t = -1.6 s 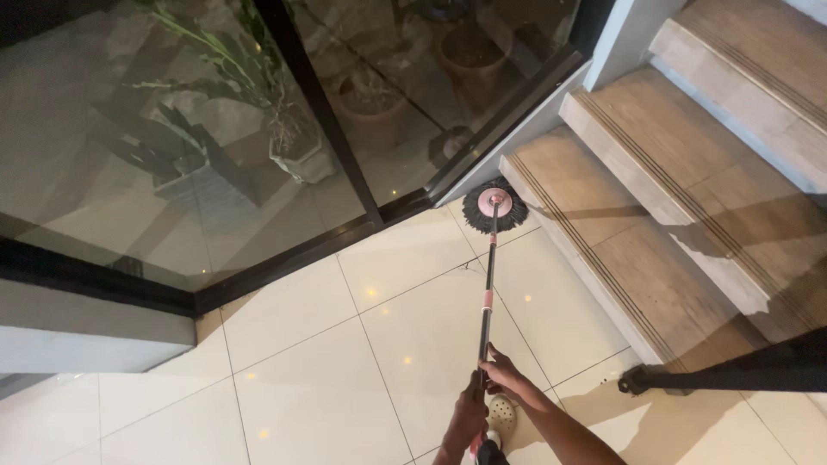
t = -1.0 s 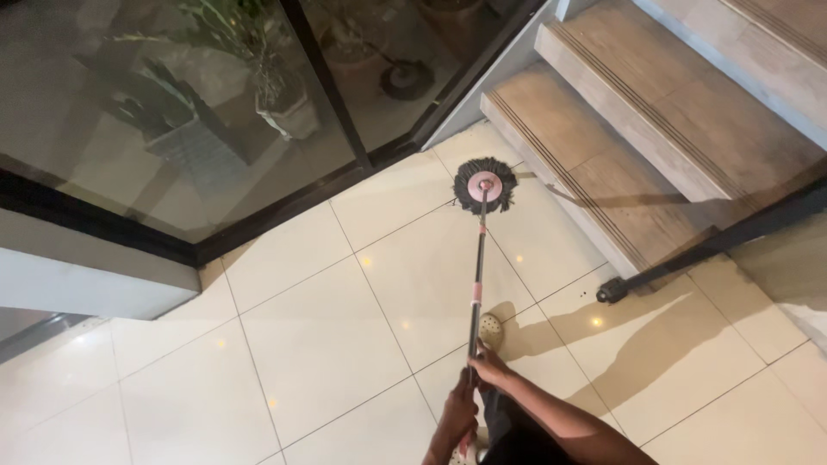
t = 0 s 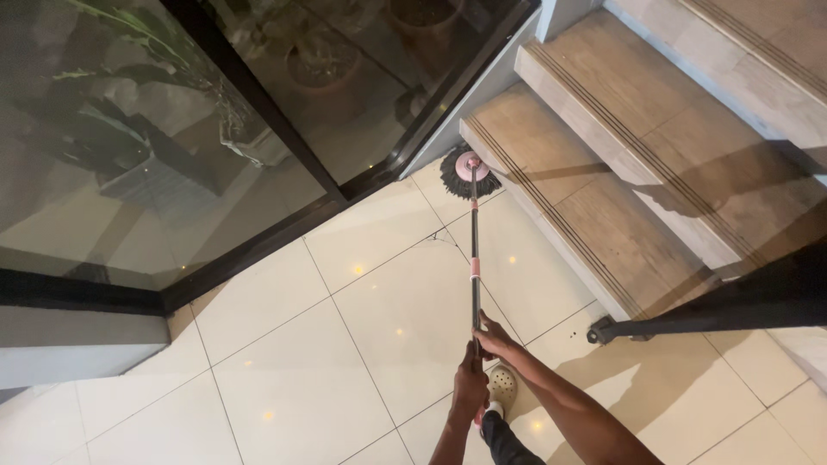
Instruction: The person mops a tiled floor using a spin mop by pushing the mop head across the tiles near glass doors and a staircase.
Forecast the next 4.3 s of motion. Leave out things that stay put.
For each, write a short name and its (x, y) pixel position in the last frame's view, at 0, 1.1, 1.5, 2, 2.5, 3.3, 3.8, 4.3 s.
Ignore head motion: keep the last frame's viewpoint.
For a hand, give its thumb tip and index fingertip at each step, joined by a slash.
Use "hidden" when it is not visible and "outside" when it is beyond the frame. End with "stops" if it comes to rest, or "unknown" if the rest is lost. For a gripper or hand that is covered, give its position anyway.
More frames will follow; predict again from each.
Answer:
pink spin mop with dark strands: (474, 267) (518, 360) (517, 315) (508, 258) (537, 343) (562, 379) (595, 376) (549, 296)
left hand: (478, 353)/(473, 340) (533, 463)/(545, 453) (536, 415)/(538, 403) (536, 381)/(527, 356) (548, 454)/(545, 425) outside/(611, 440) outside/(655, 450) (597, 382)/(601, 362)
right hand: (468, 326)/(479, 302) (546, 461)/(546, 435) (542, 400)/(540, 380) (535, 321)/(536, 305) (578, 432)/(578, 410) outside/(625, 460) outside (615, 408)/(611, 384)

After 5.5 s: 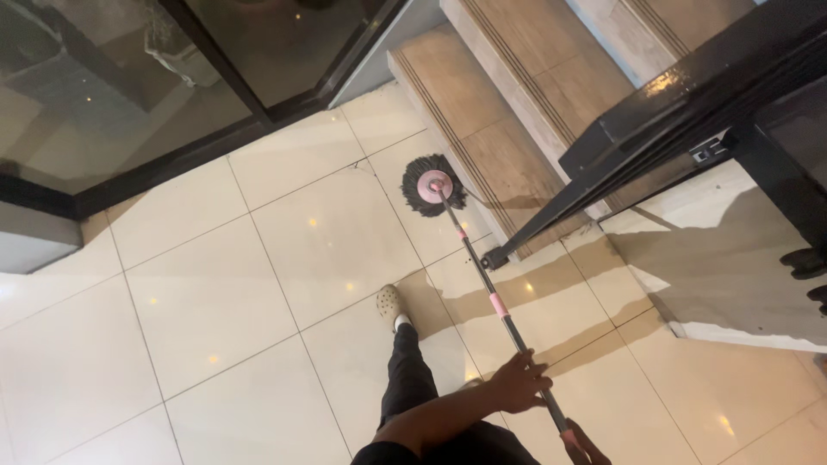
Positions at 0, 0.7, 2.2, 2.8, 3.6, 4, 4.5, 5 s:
pink spin mop with dark strands: (498, 305) (430, 201) (455, 310) (402, 196) (456, 346) (452, 342) (397, 228) (396, 228)
left hand: (548, 405)/(550, 380) (457, 281)/(465, 261) (500, 400)/(499, 385) (432, 267)/(437, 244) (503, 443)/(507, 428) (493, 436)/(495, 423) (424, 299)/(432, 282) (425, 307)/(428, 281)
right hand: (555, 409)/(561, 394) (462, 296)/(466, 285) (504, 406)/(511, 388) (437, 274)/(439, 266) (497, 425)/(504, 409) (495, 430)/(503, 414) (431, 325)/(437, 313) (427, 322)/(432, 308)

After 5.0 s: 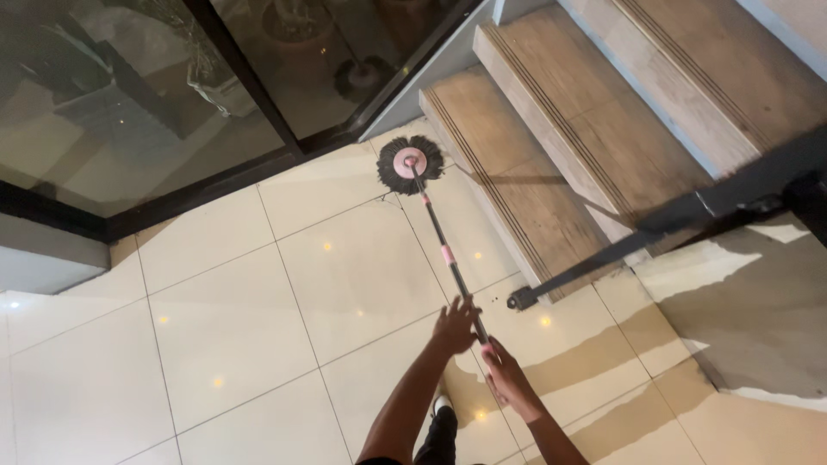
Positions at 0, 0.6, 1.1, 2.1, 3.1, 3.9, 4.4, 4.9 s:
pink spin mop with dark strands: (447, 256) (501, 416) (447, 360) (402, 385) (355, 225) (321, 293) (299, 356) (357, 284)
left hand: (478, 338)/(479, 310) outside (476, 458)/(482, 430) outside (348, 293)/(358, 285) (285, 376)/(300, 369) (233, 440)/(248, 440) (313, 343)/(324, 342)
right hand: (483, 354)/(485, 339) outside outside/(484, 463) outside (318, 303)/(339, 298) (257, 401)/(280, 407) (230, 442)/(247, 451) (274, 355)/(295, 358)

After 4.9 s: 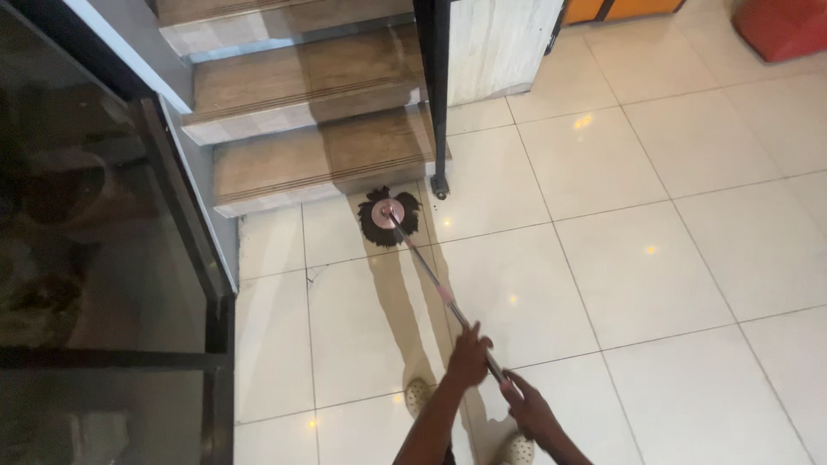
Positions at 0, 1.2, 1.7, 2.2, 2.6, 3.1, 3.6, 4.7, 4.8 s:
pink spin mop with dark strands: (445, 294) (446, 429) (416, 337) (419, 340) (474, 407) (488, 393) (441, 313) (516, 458) (513, 463)
left hand: (488, 357)/(490, 344) outside (459, 428)/(458, 396) (460, 430)/(465, 401) outside outside (473, 388)/(488, 367) outside outside
right hand: (502, 385)/(502, 374) outside (456, 433)/(460, 415) (461, 439)/(468, 422) outside outside (483, 402)/(487, 392) outside outside

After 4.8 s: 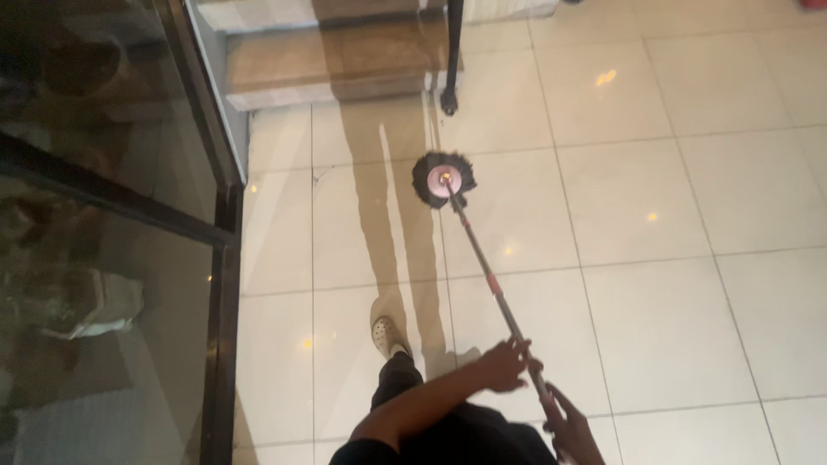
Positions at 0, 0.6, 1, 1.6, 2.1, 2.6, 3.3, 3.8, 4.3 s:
pink spin mop with dark strands: (492, 283) (435, 235) (404, 218) (443, 403) (413, 350) (449, 274) (519, 229) (525, 163) (550, 132)
left hand: (526, 387)/(542, 365) (475, 311)/(483, 298) (439, 300)/(445, 279) outside (466, 421)/(473, 416) (512, 339)/(526, 327) (588, 286)/(591, 281) (581, 201)/(584, 197) (614, 156)/(606, 156)
right hand: (544, 396)/(547, 387) (472, 324)/(479, 313) (429, 303)/(435, 288) outside outside/(487, 456) (539, 354)/(545, 348) (627, 295)/(621, 289) (636, 181)/(631, 185) (668, 132)/(663, 137)

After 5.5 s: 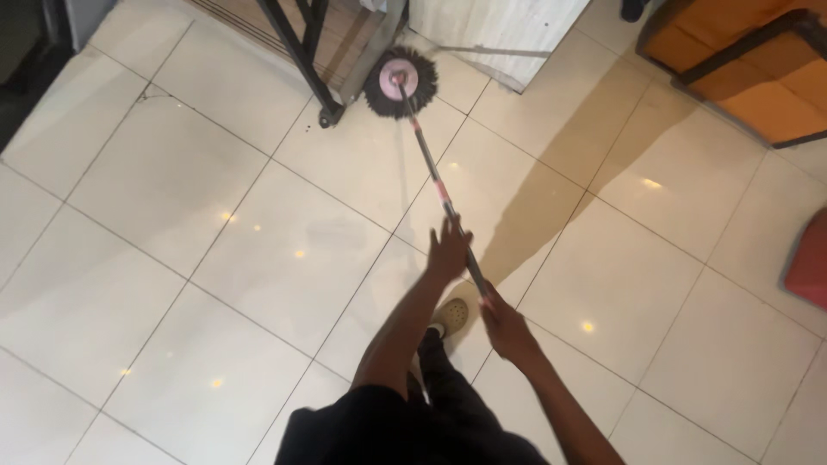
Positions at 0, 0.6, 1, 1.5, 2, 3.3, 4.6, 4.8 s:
pink spin mop with dark strands: (442, 192) (437, 357) (397, 343) (427, 362) (321, 326) (84, 174) (63, 244) (27, 239)
left hand: (466, 253)/(467, 234) (505, 415)/(499, 388) (467, 365)/(458, 340) (513, 382)/(492, 356) (410, 342)/(390, 319) (190, 198)/(167, 175) (175, 260)/(154, 236) (132, 261)/(107, 229)
right hand: (481, 303)/(486, 276) outside/(550, 441) (511, 438)/(498, 399) (564, 428)/(547, 393) (447, 369)/(433, 340) (174, 196)/(181, 185) (165, 263)/(169, 241) (122, 256)/(132, 239)

